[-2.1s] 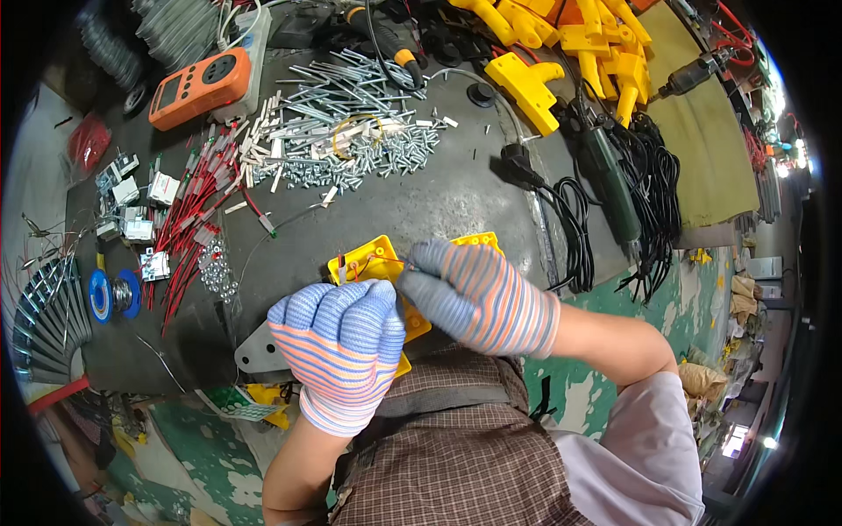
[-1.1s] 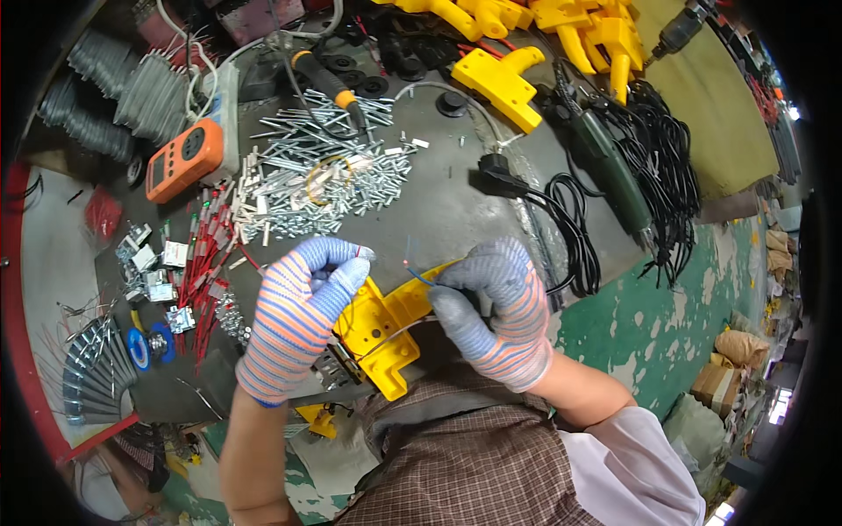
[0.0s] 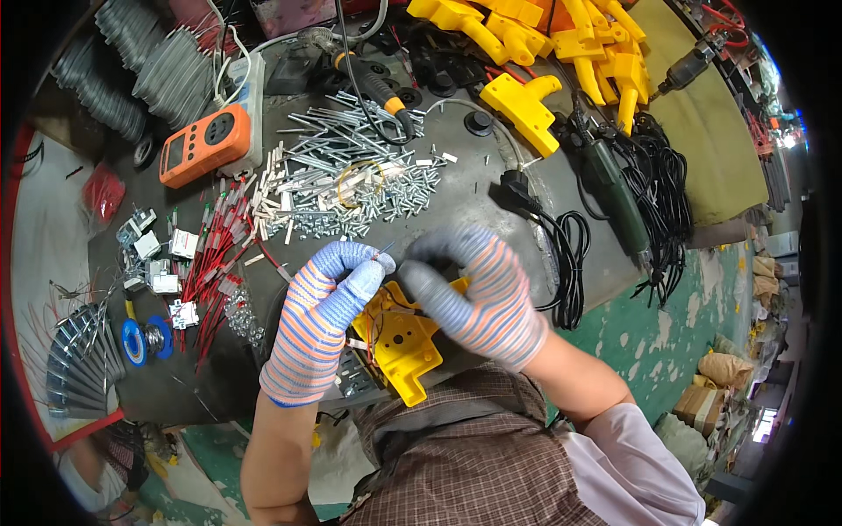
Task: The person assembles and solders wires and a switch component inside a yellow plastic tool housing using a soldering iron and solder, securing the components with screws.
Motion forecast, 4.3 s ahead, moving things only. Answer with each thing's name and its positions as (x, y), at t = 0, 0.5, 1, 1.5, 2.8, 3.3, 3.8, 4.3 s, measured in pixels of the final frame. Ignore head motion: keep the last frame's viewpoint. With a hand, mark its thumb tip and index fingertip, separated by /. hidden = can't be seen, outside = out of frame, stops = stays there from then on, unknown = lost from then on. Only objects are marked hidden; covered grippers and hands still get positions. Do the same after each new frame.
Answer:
black power cord with plug: (566, 256) (578, 240) (561, 257) (579, 231) (577, 239) (578, 236) (568, 257) (567, 263)
left hand: (374, 269)/(383, 264) (428, 268)/(431, 276) (448, 270)/(449, 282) (446, 289)/(450, 301) (442, 292)/(438, 288) (440, 295)/(434, 288) (435, 303)/(427, 295) (434, 301)/(428, 295)
right hand: (408, 279)/(416, 259) (456, 267)/(455, 248) (591, 271)/(582, 256) (481, 285)/(466, 267) (478, 275)/(467, 267) (472, 285)/(466, 260) (461, 163)/(460, 150) (433, 160)/(436, 145)

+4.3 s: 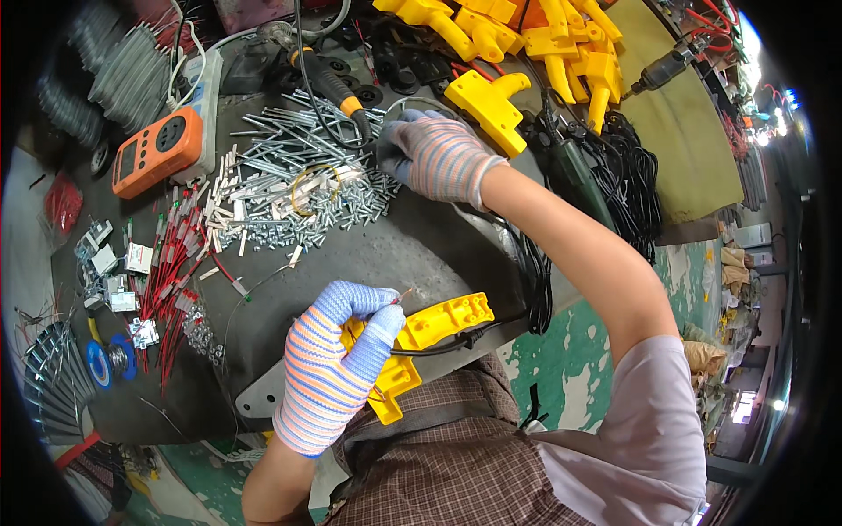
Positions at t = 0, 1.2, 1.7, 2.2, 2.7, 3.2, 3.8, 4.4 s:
black power cord with plug: (534, 274) (547, 247) (545, 246) (539, 317) (537, 319) (540, 250) stops
small white insulating sleeve: hidden (425, 285) (418, 296) (414, 299) (409, 304) (403, 308) (401, 311) (394, 309)
right hand: (390, 162)/(393, 146) (435, 297)/(433, 278) (431, 299)/(419, 285) (426, 304)/(424, 289) (421, 311)/(415, 295) (420, 317)/(408, 294) (427, 316)/(418, 292) (481, 344)/(488, 326)

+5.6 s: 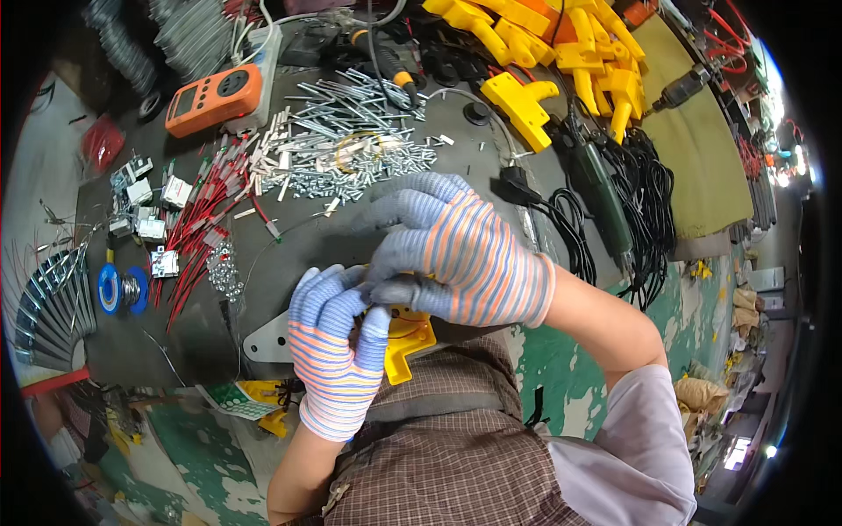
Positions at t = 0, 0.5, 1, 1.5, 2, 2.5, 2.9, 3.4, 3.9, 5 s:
yellow tool housing with metal plate: (405, 329) (390, 305) stops
black and orange soldering iron: (387, 62) (387, 62) (545, 67) (611, 292) (600, 279) (607, 280) (610, 281) (596, 177) (571, 168) (560, 165)
thin silver solder wire: (285, 233) (307, 220) (342, 258) (393, 311) (384, 307) (393, 299) (394, 299) (409, 216) (416, 202) (416, 199)
left hand: (385, 311)/(362, 291) (300, 240)/(288, 218) (292, 336)/(283, 327) (391, 345)/(374, 338) (388, 339)/(371, 331) (393, 336)/(379, 323) (392, 332)/(377, 323) (386, 235)/(378, 229) (398, 218)/(391, 211) (396, 214)/(389, 207)
right hand: (391, 304)/(382, 271) (448, 112)/(445, 70) (521, 76)/(523, 44) (649, 326)/(661, 255) (626, 341)/(658, 233) (634, 353)/(672, 241) (632, 350)/(672, 238) (642, 176)/(634, 146) (597, 158)/(599, 136) (579, 159)/(587, 136)

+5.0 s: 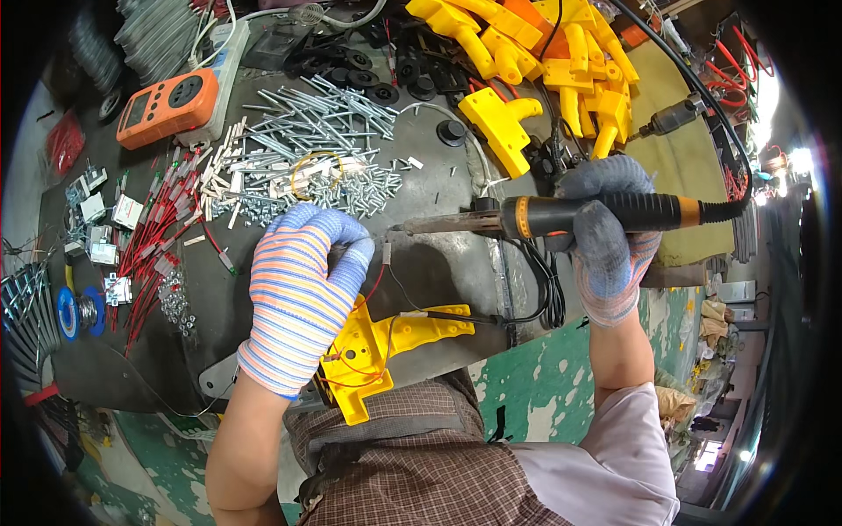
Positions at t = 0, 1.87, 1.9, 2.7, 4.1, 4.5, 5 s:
black and orange soldering iron: (545, 217) (553, 372) (554, 371) (668, 288) (365, 62) stops
thin silver solder wire: (379, 237) (383, 350) (383, 351) hidden (212, 316) stops
brown wire with white sleeve: (413, 314) (413, 314) (413, 314) (413, 314) (380, 328) (389, 330) (389, 337)
left hand: (356, 249)/(349, 242) (373, 387)/(365, 391) (374, 387)/(366, 391) (124, 159)/(115, 150) (359, 365)/(342, 350) unknown
right hand: (570, 216)/(582, 189) (572, 419)/(594, 350) (572, 419)/(595, 351) (739, 313)/(716, 263) (410, 329)/(407, 310) (418, 330)/(417, 314) (419, 341)/(413, 321)

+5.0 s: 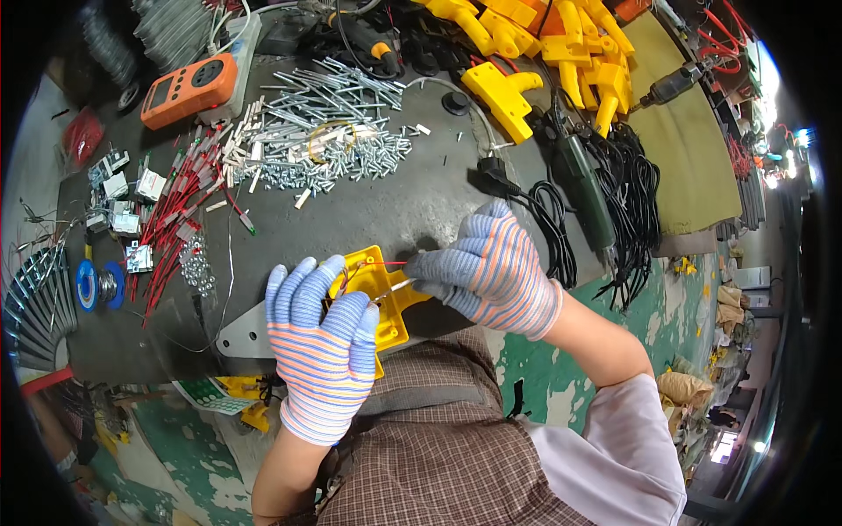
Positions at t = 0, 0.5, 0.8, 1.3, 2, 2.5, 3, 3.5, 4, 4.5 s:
black power cord with plug: (553, 224) (537, 209) (535, 219) stops
brown wire with white sleeve: (400, 284) (406, 277) (398, 290) (392, 288) (397, 289) (400, 290) (385, 299) (391, 298) (397, 297) (401, 295)
right hand: (429, 290)/(422, 270) (431, 285)/(426, 271) (428, 296)/(419, 280) (421, 296)/(408, 279) (402, 304)/(398, 283) (419, 300)/(417, 277) (425, 303)/(403, 287) (410, 308)/(395, 292) (418, 302)/(417, 285) (426, 295)/(426, 284)

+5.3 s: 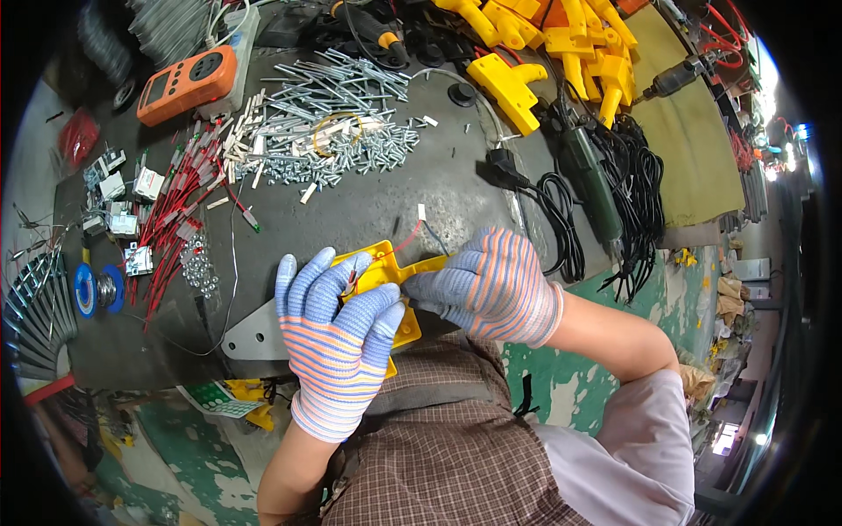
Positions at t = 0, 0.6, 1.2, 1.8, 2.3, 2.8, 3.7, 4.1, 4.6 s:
yellow tool housing with metal plate: (379, 276) (378, 300) (367, 281) (370, 289) stops
black power cord with plug: (558, 217) (561, 218) (553, 198) (553, 198) (553, 198) hidden hidden hidden hidden
brown wire with white sleeve: (404, 299) (377, 308) hidden hidden hidden hidden hidden hidden hidden
bunch of sleeved metal leads: hidden hidden hidden (52, 266) (52, 266) (56, 238) (39, 247) (46, 225) (40, 245)
left hand: (395, 310)/(383, 293) (372, 317)/(363, 314) (397, 328)/(357, 315) (407, 164)/(396, 162) (230, 225)/(226, 215) (95, 206)/(84, 201) (65, 210)/(71, 211) (59, 215)/(57, 212) (36, 235)/(35, 239)
right hand: (431, 309)/(420, 290) (508, 287)/(512, 272) (440, 185)/(440, 177) (417, 195)/(432, 173) (378, 176)/(373, 147) (124, 209)/(134, 200) (137, 174)/(146, 178) (166, 165)/(170, 158) (167, 164)/(168, 157)

